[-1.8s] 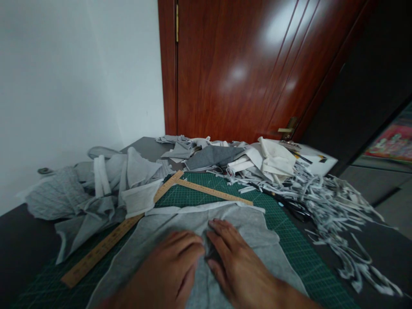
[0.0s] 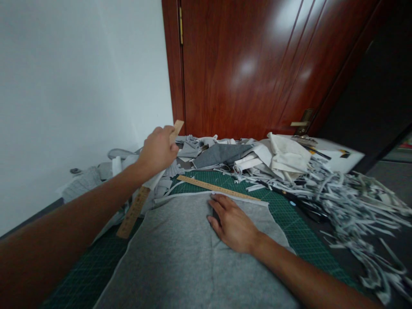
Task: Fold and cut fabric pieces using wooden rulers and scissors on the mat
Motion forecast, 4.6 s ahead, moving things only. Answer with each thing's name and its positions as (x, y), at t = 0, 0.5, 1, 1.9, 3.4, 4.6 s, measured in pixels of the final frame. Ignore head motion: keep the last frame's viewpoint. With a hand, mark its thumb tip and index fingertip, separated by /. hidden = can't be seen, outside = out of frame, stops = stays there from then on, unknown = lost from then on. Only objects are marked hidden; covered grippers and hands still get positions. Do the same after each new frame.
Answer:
long wooden ruler: (148, 185) (127, 203) (128, 192) (173, 224) stops
shorter wooden ruler: (217, 189) (217, 189) (217, 189) hidden (214, 187) (223, 200)
small pale gray fabric piece: (153, 180) (142, 199) (138, 191) stops
left hand: (173, 144)/(173, 130) (167, 165)/(168, 155) (158, 126)/(160, 122) unknown
right hand: (210, 218)/(207, 203) (209, 218)/(208, 203) (210, 218)/(207, 203) (209, 217)/(207, 203) (219, 191)/(219, 188) (209, 200)/(214, 200)

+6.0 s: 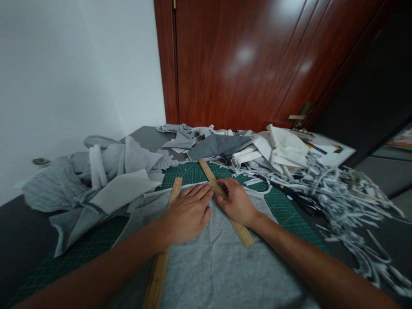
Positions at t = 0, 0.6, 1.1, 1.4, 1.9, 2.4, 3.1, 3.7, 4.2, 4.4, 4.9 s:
shorter wooden ruler: (221, 197) (224, 187) (206, 216) (201, 219) stops
large gray fabric panel: (206, 243) (211, 232) stops
left hand: (210, 208)/(214, 191) (212, 203)/(211, 182) (202, 195)/(212, 192) (193, 186)/(203, 173) (196, 190)/(207, 188) (194, 205)/(209, 196) (194, 212)/(212, 201) (203, 202)/(210, 193) (205, 204)/(209, 191) (208, 213)/(209, 190) (209, 245)/(211, 190)
right hand: (220, 195)/(214, 186) (216, 182)/(215, 175) (203, 204)/(208, 196) (197, 217)/(205, 198) (212, 204)/(206, 199) (209, 196)/(205, 185) (207, 190)/(206, 178) stops

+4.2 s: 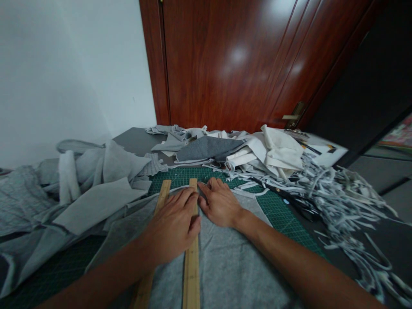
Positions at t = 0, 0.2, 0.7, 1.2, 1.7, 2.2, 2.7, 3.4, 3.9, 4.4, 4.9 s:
shorter wooden ruler: (192, 236) (193, 236) (194, 236) (192, 236) (193, 242) (194, 245) (195, 241) stops
left hand: (196, 215)/(201, 200) (199, 226)/(201, 199) (200, 265)/(203, 199) (196, 266)/(203, 212) (196, 282)/(203, 224) (198, 302)/(204, 234) (200, 275)/(203, 219) (198, 275)/(204, 216) (204, 265)/(204, 226) (203, 259)/(204, 209) (202, 255)/(201, 206)

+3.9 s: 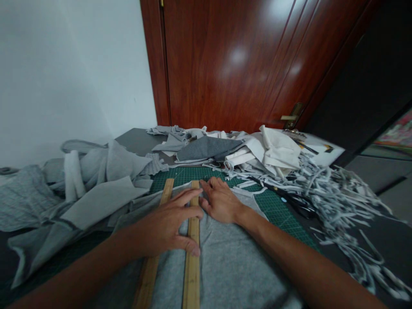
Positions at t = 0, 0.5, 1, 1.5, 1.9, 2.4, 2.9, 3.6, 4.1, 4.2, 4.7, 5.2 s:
left hand: (203, 259)/(204, 223) (203, 253)/(203, 207) (202, 250)/(201, 204) (202, 247)/(200, 203) (202, 242)/(198, 194) (202, 241)/(198, 193) (203, 242)/(200, 198) (202, 240)/(200, 197) (202, 248)/(200, 198) (196, 258)/(201, 197) (191, 264)/(200, 198) (187, 269)/(200, 197)
right hand: (200, 199)/(199, 184) (200, 199)/(200, 185) (199, 199)/(200, 184) (200, 198)/(200, 183) (200, 199)/(200, 183) (200, 198)/(200, 184) (199, 198)/(200, 183) (199, 198)/(200, 183) (201, 198)/(200, 186) (201, 199)/(200, 186) (203, 227)/(198, 213) outside

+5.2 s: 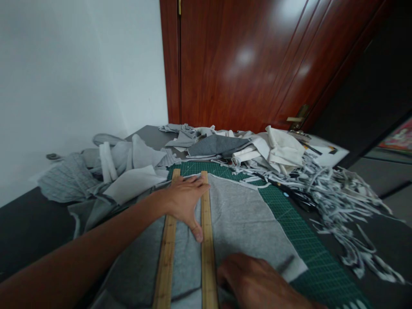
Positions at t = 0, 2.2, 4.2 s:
left hand: (201, 241)/(210, 187) (202, 235)/(211, 192) (201, 223)/(210, 189)
right hand: (231, 301)/(222, 292) (235, 298)/outside (221, 286)/(210, 281)

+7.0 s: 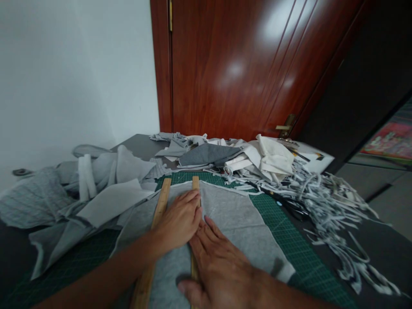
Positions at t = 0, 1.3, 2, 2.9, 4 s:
left hand: (200, 207)/(203, 199) (203, 211)/(204, 198) (204, 254)/(204, 196) (203, 261)/(205, 198) (203, 265)/(203, 196)
right hand: (178, 294)/(182, 228) (215, 264)/(216, 222) (200, 215)/(201, 190) outside outside/(206, 285)

